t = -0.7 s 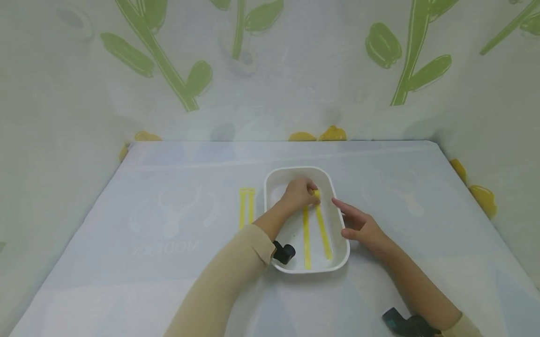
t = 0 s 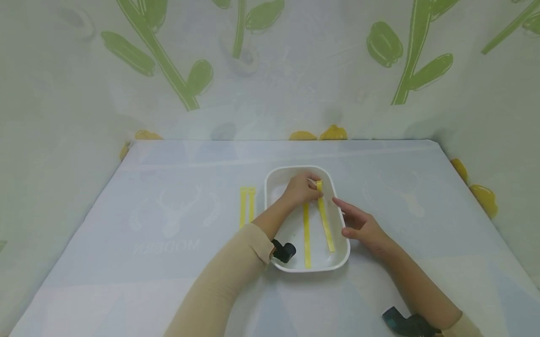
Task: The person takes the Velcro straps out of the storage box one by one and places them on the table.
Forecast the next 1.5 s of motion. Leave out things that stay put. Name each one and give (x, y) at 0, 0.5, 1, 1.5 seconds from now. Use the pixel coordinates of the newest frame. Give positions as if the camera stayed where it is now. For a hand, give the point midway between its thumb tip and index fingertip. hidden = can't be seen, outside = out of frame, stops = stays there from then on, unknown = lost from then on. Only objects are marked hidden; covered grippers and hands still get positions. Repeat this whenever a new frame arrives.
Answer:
left hand: (320, 188) (323, 183) (327, 179) (321, 176)

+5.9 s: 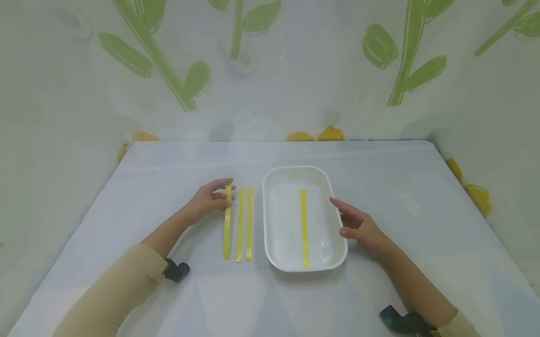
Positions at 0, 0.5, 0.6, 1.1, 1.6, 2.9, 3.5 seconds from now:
yellow Velcro strap: (227, 222) (226, 225) (227, 225) (227, 226) (229, 226) (227, 236) (227, 236)
left hand: (231, 192) (231, 197) (231, 197) (231, 201) (231, 200) (263, 172) (297, 164)

